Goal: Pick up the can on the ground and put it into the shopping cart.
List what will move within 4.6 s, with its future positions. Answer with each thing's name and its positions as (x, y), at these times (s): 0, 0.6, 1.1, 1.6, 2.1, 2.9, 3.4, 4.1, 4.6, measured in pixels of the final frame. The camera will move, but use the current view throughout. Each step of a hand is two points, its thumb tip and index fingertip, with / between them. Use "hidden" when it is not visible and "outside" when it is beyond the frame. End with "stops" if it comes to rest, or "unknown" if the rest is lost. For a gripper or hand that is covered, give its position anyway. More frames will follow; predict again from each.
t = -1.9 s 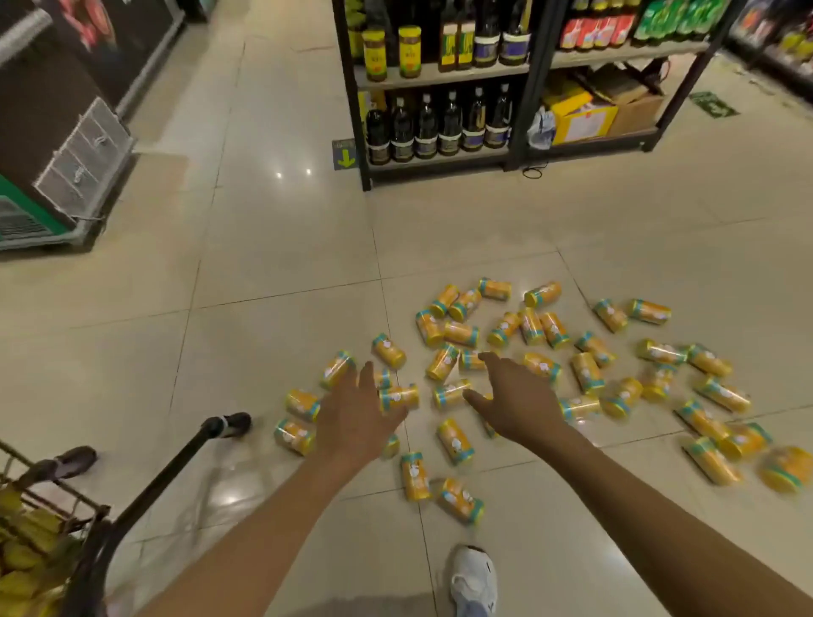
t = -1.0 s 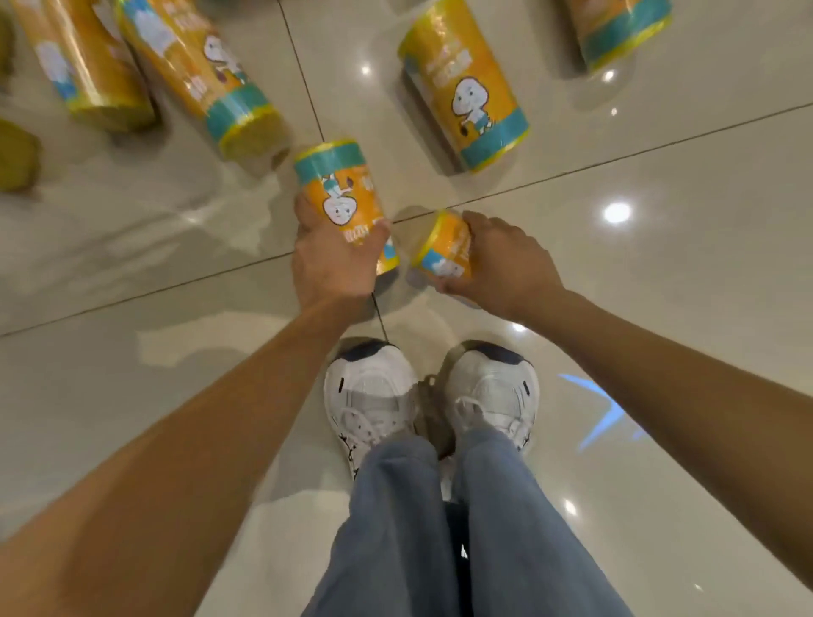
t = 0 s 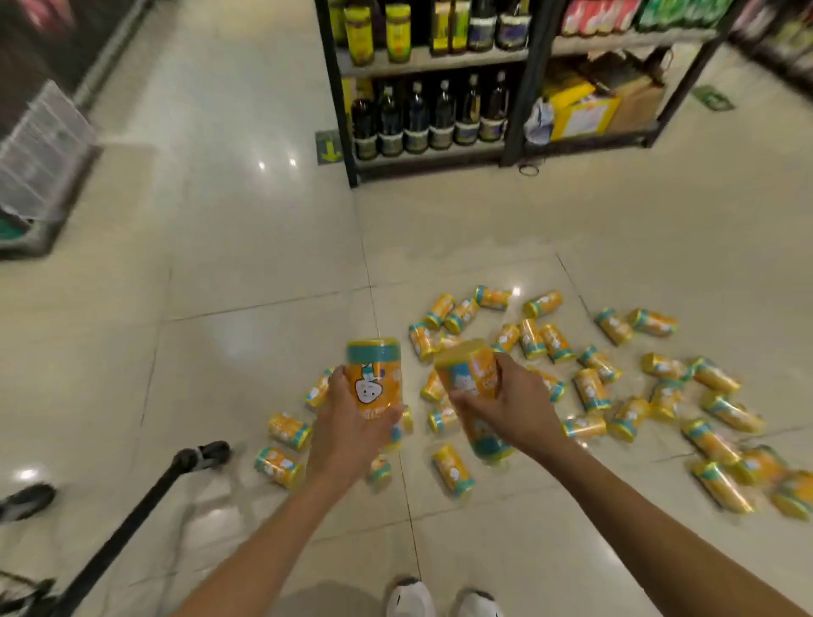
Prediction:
orange can with teal band: (375, 388) outside hidden hidden hidden outside outside outside outside
orange can with teal band: (475, 398) outside hidden hidden hidden outside outside outside outside
left hand: (400, 402)/(350, 363) outside unknown
right hand: (446, 389)/(478, 368) outside unknown

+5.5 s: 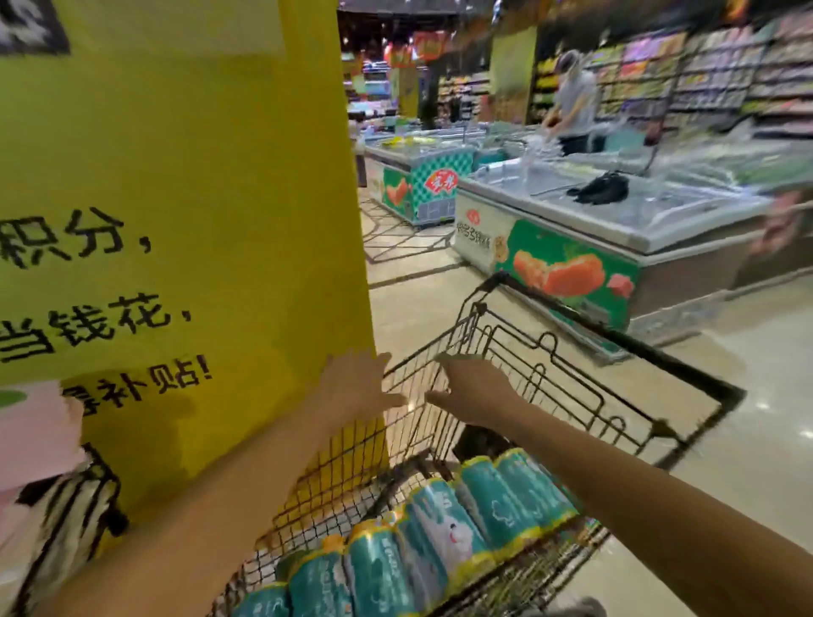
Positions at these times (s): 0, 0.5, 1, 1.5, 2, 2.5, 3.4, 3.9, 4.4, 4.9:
left hand: (420, 397)/(401, 350) outside unknown
right hand: (430, 390)/(442, 352) outside unknown

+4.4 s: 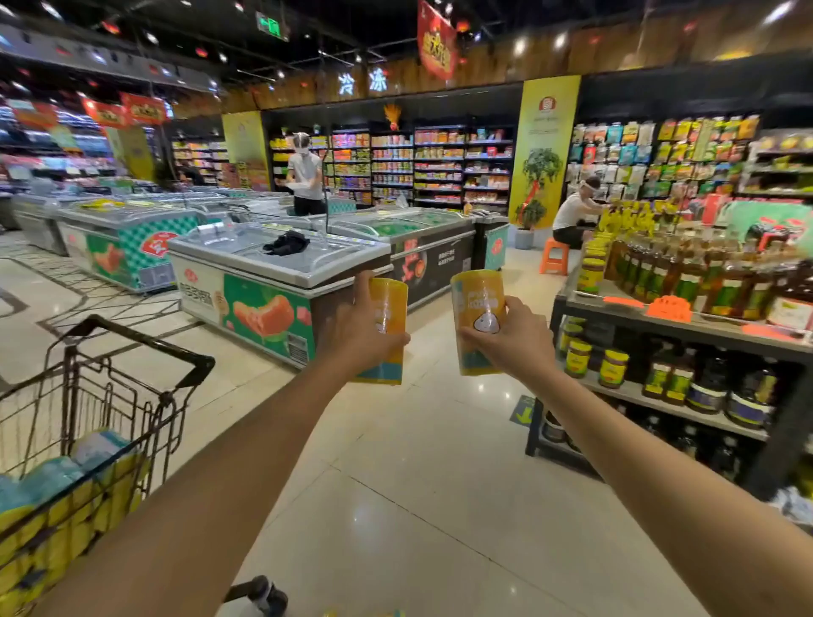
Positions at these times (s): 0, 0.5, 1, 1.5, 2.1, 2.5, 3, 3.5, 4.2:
orange can with teal band: (382, 331) (103, 453) outside outside outside outside outside outside (14, 570)
orange can with teal band: (480, 322) (268, 369) outside outside outside outside outside (25, 536) (60, 547)
left hand: (406, 333)/(362, 270) (156, 427)/(20, 377) outside outside outside outside outside (2, 549)/outside (29, 557)/outside
right hand: (452, 323)/(484, 307) (238, 386)/(267, 349) outside outside outside outside outside (2, 546)/(36, 525) (40, 554)/(71, 532)

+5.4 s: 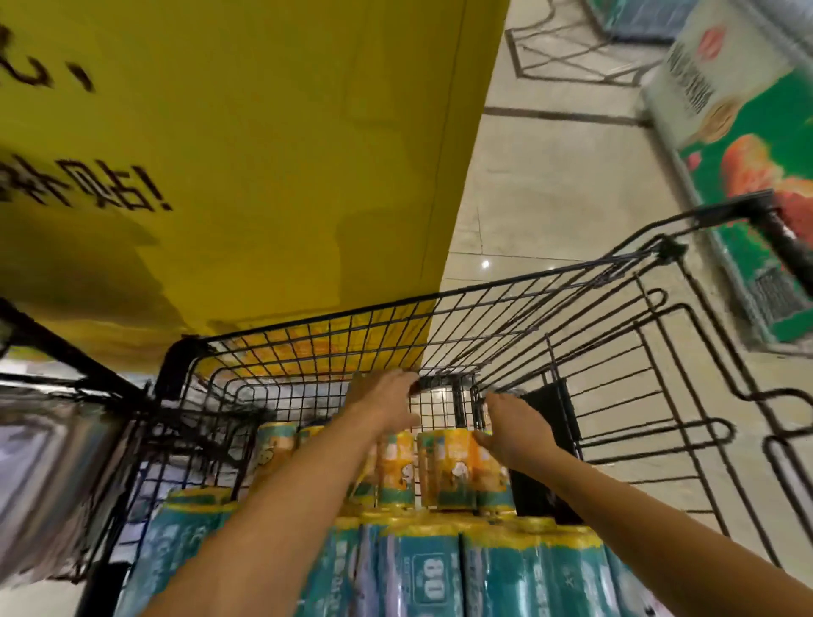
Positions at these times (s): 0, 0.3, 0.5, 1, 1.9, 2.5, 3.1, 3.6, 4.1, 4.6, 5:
left hand: (425, 412)/(419, 365) (474, 375)/(477, 309) (620, 459)/(648, 353) unknown
right hand: (469, 422)/(483, 389) (530, 393)/(570, 340) (675, 491)/(771, 432) unknown

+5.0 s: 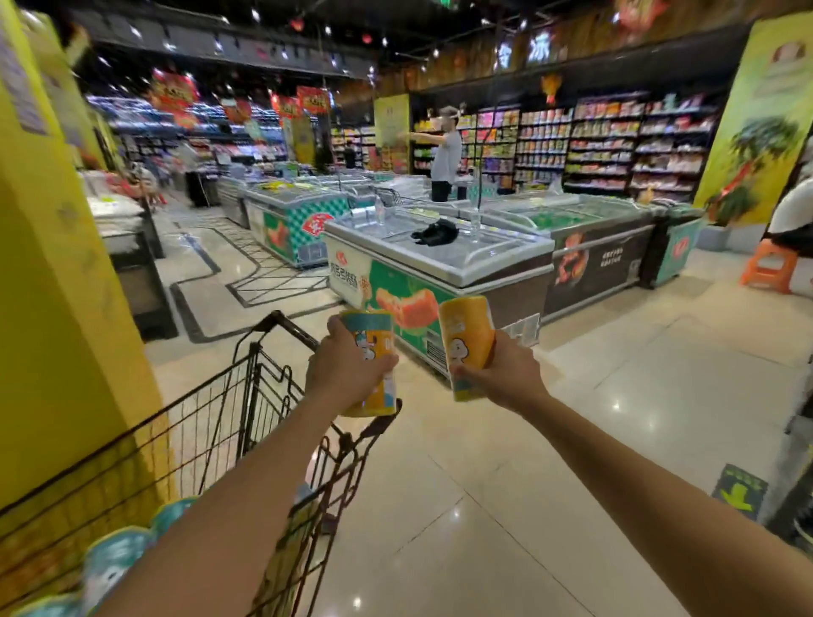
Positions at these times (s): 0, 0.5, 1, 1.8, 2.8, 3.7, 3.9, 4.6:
orange can with teal band: (368, 364) outside outside (71, 555) outside (114, 599) (101, 584) hidden
orange can with teal band: (469, 346) (148, 433) (46, 464) (130, 515) (159, 573) (158, 570) (146, 561) hidden
left hand: (388, 349)/(329, 317) (29, 471)/outside outside (94, 542)/(67, 545) (155, 599)/outside (120, 594)/(101, 595) (101, 564)/(87, 554) (143, 405)/(157, 381)
right hand: (442, 364)/(470, 341) (125, 459)/(178, 417) (19, 485)/(68, 454) (110, 533)/(148, 514) (135, 591)/(174, 571) (155, 572)/(176, 553) (150, 546)/(169, 522) (183, 409)/(218, 383)

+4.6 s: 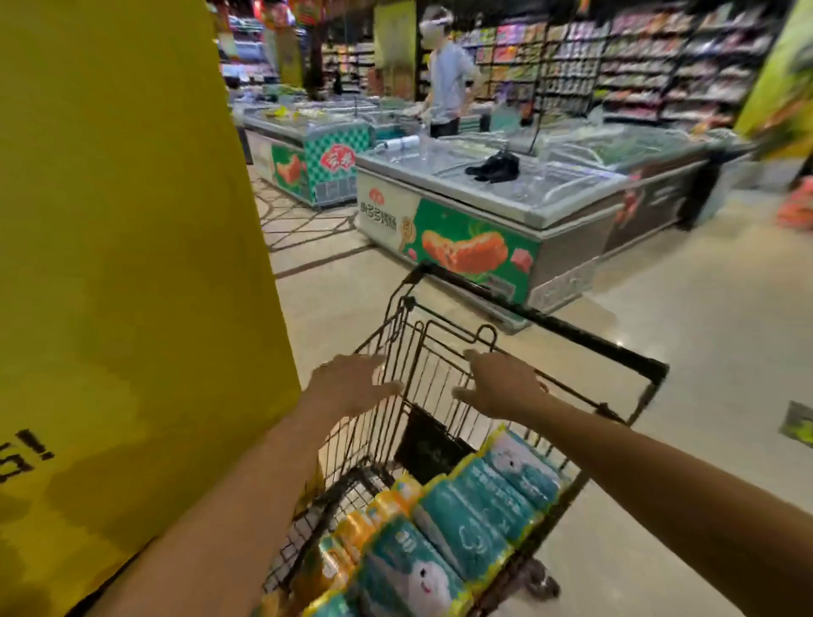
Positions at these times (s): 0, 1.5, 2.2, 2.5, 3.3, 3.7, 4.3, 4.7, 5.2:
left hand: (415, 383)/(396, 350) outside outside outside outside outside outside outside outside
right hand: (455, 386)/(471, 352) outside outside outside outside outside outside outside outside

